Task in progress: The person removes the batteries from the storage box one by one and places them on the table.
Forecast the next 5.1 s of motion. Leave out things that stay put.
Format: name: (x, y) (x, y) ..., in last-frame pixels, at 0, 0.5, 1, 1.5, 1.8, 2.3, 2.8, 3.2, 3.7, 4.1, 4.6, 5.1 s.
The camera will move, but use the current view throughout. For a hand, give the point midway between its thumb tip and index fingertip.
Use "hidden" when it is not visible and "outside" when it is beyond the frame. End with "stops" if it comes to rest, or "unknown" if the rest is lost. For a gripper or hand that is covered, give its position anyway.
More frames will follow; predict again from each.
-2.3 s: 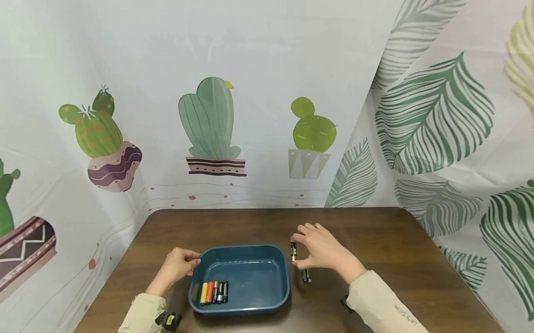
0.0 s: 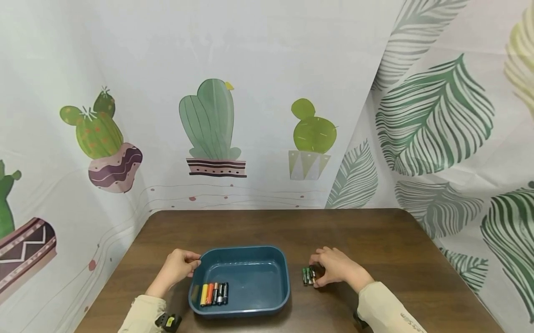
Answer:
right hand: (314, 278) (308, 265) (291, 250) (269, 248) (259, 250) (242, 257) (231, 266) (227, 275) (224, 291) (222, 296) (220, 295) (221, 292)

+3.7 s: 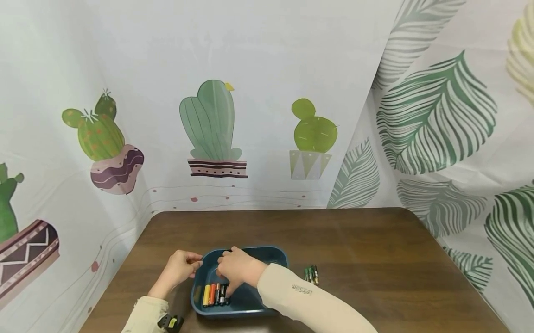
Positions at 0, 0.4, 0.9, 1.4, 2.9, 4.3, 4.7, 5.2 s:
black battery: (228, 296) (227, 295) hidden hidden (241, 261) (283, 254) (293, 254) (306, 257)
right hand: (226, 292) (224, 297) (222, 296) (223, 292) (240, 266) (284, 257) (295, 257) (308, 259)

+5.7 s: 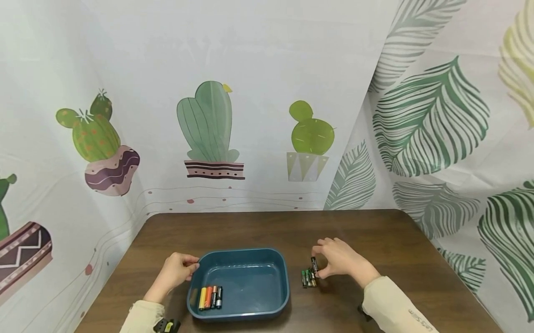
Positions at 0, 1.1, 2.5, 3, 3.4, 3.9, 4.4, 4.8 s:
right hand: (317, 268) (319, 279) (294, 255) (269, 252) (254, 254) (233, 265) (221, 283) (217, 296)

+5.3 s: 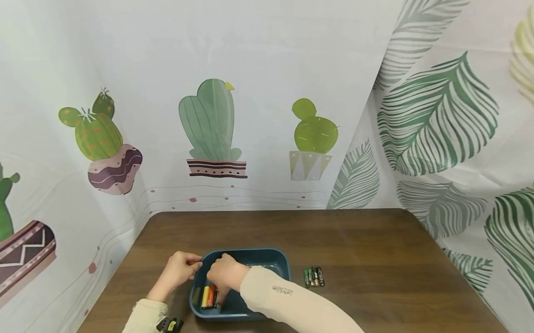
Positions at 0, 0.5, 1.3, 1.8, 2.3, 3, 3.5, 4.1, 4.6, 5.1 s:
black and silver battery: (220, 296) hidden hidden (220, 281) (231, 270) (253, 264) (267, 263) (285, 260) (297, 258) (312, 259)
right hand: (218, 299) (217, 299) (220, 295) (217, 287) (230, 276) (253, 269) (267, 268) (285, 263) (298, 260) (313, 260)

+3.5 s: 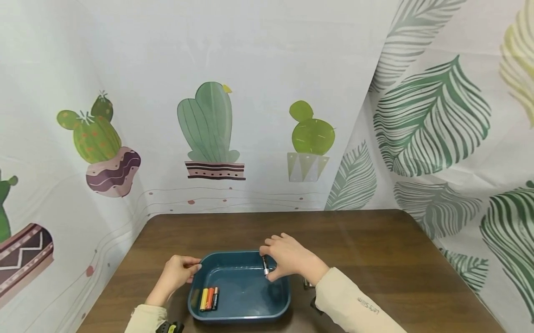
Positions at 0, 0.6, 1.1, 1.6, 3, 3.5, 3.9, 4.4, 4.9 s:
black and silver battery: (265, 265) (283, 261) (295, 259) (310, 260) (324, 276) stops
right hand: (266, 270) (283, 264) (296, 261) (311, 261) (325, 279) (325, 280) (325, 280) (323, 272) (300, 257)

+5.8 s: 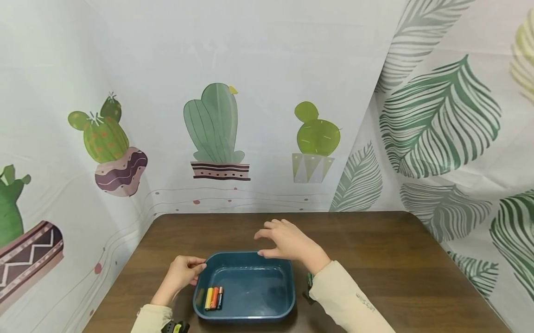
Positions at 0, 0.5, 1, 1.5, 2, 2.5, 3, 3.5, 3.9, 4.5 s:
black and copper battery: (220, 298) (220, 298) (220, 298) (220, 298) (220, 299) hidden hidden hidden (222, 279) (235, 267)
right hand: (258, 248) (235, 257) (222, 273) (220, 291) (220, 300) (218, 299) (219, 300) (221, 293) (219, 284) (235, 271)

